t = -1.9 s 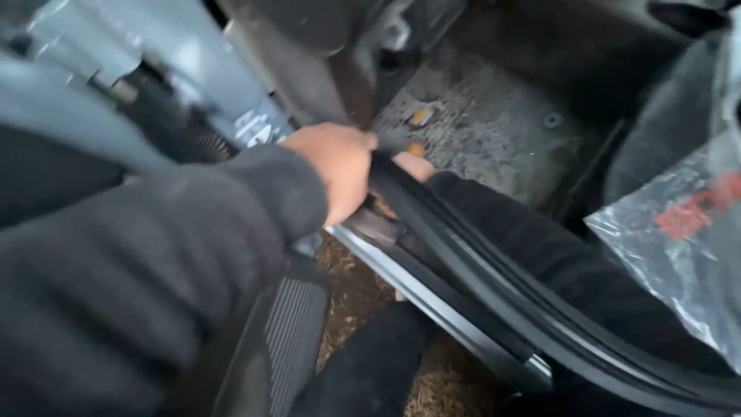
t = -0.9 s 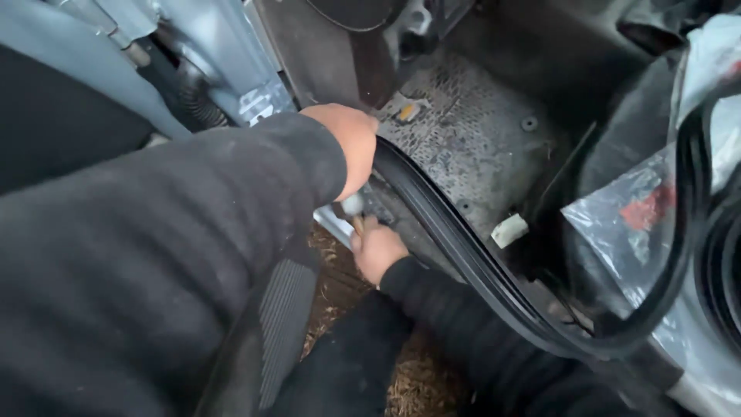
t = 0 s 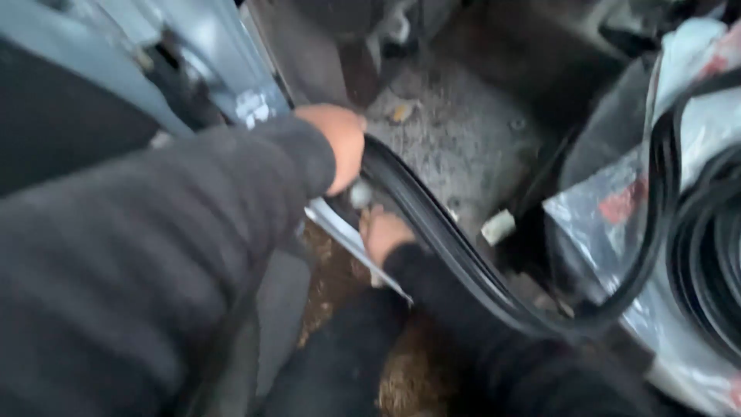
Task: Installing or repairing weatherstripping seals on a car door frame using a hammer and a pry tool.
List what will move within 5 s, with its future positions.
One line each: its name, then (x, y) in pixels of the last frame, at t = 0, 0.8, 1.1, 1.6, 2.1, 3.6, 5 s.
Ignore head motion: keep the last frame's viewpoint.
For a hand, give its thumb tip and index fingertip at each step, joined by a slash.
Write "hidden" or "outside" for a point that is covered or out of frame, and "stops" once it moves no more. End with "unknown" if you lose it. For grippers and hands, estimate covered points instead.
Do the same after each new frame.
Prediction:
black rubber weatherstrip seal: (446, 237) (444, 243) (449, 232) (452, 231) (437, 232) (407, 239) (387, 196)
hammer with wooden handle: (367, 215) (360, 224) (364, 227) (367, 234) (385, 196) (360, 205) hidden
left hand: (344, 158)/(343, 155) (351, 154)/(356, 145) (357, 149)/(360, 140) (354, 155)/(361, 146) (348, 161)/(354, 150) (350, 177)/(356, 165) (331, 144)/(307, 129)
right hand: (358, 224)/(373, 218) (357, 228)/(371, 225) (361, 248)/(373, 229) (358, 221)/(359, 219) (382, 184)/(386, 180) (360, 194)/(353, 188) unknown

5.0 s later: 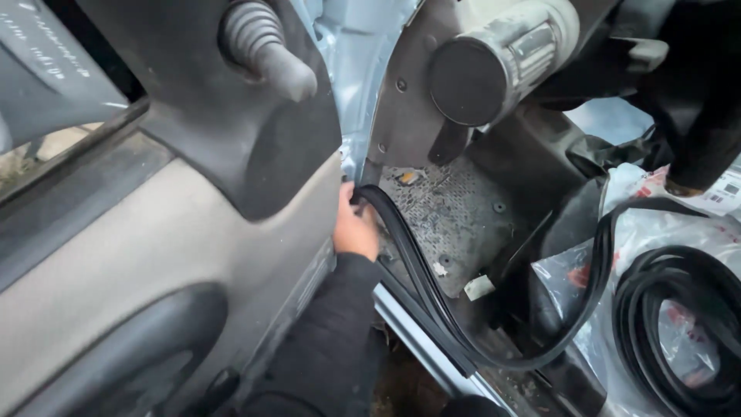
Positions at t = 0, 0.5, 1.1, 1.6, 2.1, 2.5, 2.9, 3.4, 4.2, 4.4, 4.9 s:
black rubber weatherstrip seal: (415, 261) (415, 255) (471, 202) (566, 115) (519, 69) (469, 124) (455, 129) (539, 153) (575, 178) (584, 180) (583, 186)
hammer with wooden handle: hidden (488, 408) outside (390, 400) (393, 374) (405, 360) (401, 361) (406, 294) (396, 287) (380, 277) (374, 282)
left hand: (375, 204)/(357, 186) (362, 201)/(352, 191) (569, 241)/(568, 227) (501, 128)/(526, 91) (475, 89)/(489, 71) (466, 83)/(468, 75) (458, 96)/(454, 91) (460, 111)/(450, 98) (469, 124)/(477, 112) (478, 123)/(485, 112) (474, 133)/(470, 128)

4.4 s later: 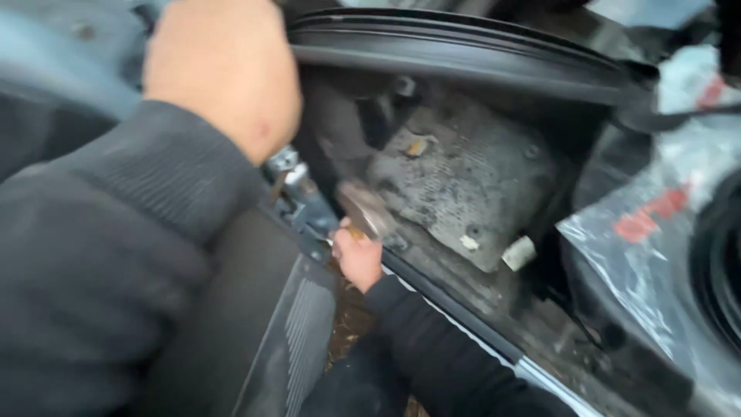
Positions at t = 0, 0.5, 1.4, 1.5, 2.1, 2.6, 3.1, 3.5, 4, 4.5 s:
black rubber weatherstrip seal: (428, 49) (440, 55) (434, 31) (438, 44) (421, 14) (419, 44) (410, 41) (420, 30) (424, 26) (438, 27)
hammer with wooden handle: (360, 227) (361, 233) (361, 225) (370, 235) (362, 226) (365, 224) (366, 210) (344, 188) (349, 174) (353, 176)
left hand: (268, 46)/(272, 30) (283, 56)/(280, 52) (272, 48)/(268, 46) (271, 41)/(270, 39) (261, 37)/(260, 33) (259, 61)/(255, 60) (257, 64)/(251, 57) (260, 70)/(253, 67) (266, 55)/(260, 54) (274, 60)/(266, 50)
right hand: (337, 226)/(338, 229) (337, 231)/(340, 231) (348, 237)/(349, 237) (350, 238)/(351, 236) (349, 240)/(350, 237) (347, 235)/(348, 220) (339, 211)/(334, 187) (333, 206)/(329, 182) (340, 200)/(334, 181) (334, 191)/(328, 171)

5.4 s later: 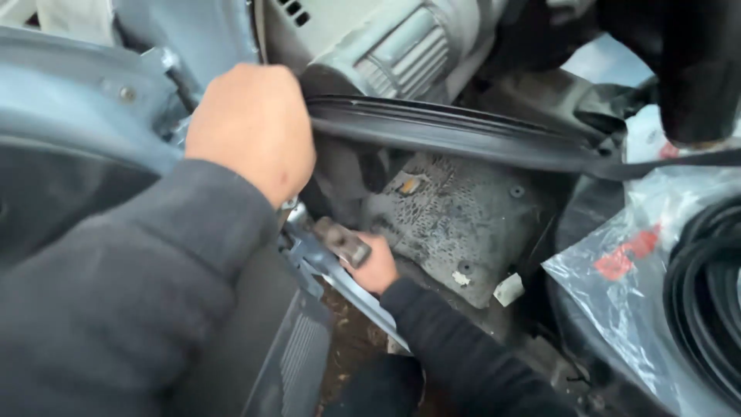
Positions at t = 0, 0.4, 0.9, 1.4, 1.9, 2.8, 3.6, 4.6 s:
black rubber weatherstrip seal: (434, 127) (426, 98) (398, 112) (393, 124) (393, 130) (461, 114) (484, 116) (460, 127)
hammer with wooden handle: (347, 248) (359, 225) (350, 234) (375, 235) (375, 248) (390, 383) (415, 353) (343, 203)
left hand: (288, 114)/(288, 110) (272, 103)/(270, 103) (263, 132)/(259, 132) (258, 146)/(252, 134) (253, 153)/(245, 139) (279, 88)/(268, 76) (326, 78)/(282, 41) (320, 90)/(285, 63)
right hand: (344, 252)/(346, 234) (352, 247)/(355, 237) (350, 248)/(355, 237) (364, 243)/(366, 236) (368, 246)/(369, 239) (380, 382)/(385, 365) (393, 362)/(398, 362) (323, 209)/(326, 196)

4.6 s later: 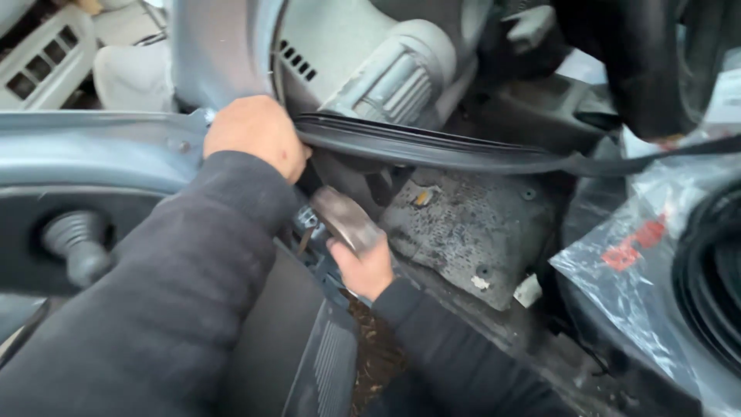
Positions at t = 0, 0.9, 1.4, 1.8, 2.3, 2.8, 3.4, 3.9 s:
black rubber weatherstrip seal: (423, 146) (434, 57) (429, 114) (428, 131) (426, 138) (427, 127) (410, 117) (394, 113)
hammer with wooden handle: (351, 232) (340, 215) (333, 210) (336, 213) (334, 220) (341, 229) (355, 257) (361, 269)
left hand: (308, 148)/(278, 136) (299, 119)/(281, 122) (289, 128)/(287, 128) (294, 129)/(291, 132) (292, 135)/(289, 136) (299, 140)/(285, 136) (293, 137)/(279, 135) (287, 139)/(272, 140)
right hand: (336, 241)/(336, 229) (329, 230)/(326, 213) (317, 227)/(312, 208) (317, 220)/(315, 194) (314, 228)/(314, 201) (321, 246)/(324, 214) (339, 264)/(338, 250) (349, 275)/(348, 262)

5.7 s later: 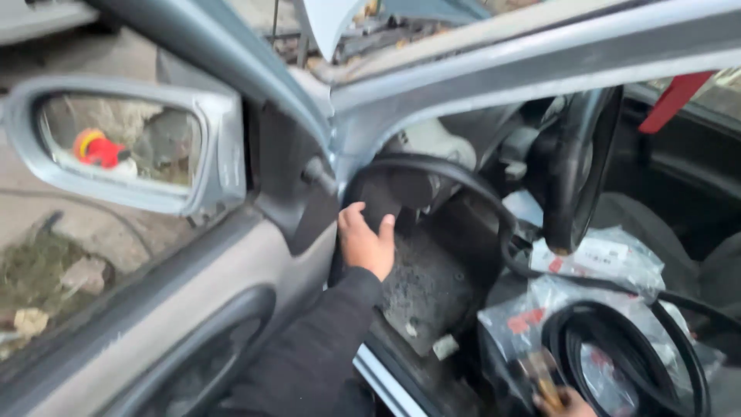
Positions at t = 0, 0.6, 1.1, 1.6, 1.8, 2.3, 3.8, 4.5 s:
black rubber weatherstrip seal: (434, 166) (419, 132) (419, 132) (419, 132) (413, 139) (407, 122) (387, 103) (395, 88)
hammer with wooden handle: (548, 392) (520, 330) stops
left hand: (390, 219)/(362, 204) (377, 411)/(374, 375) (418, 230)/(415, 219) (379, 165)/(369, 163) (368, 151)/(356, 147) (358, 154)/(343, 152) (358, 152)/(345, 140) (358, 140)/(347, 131)
right hand: (533, 396)/(545, 394) outside unknown

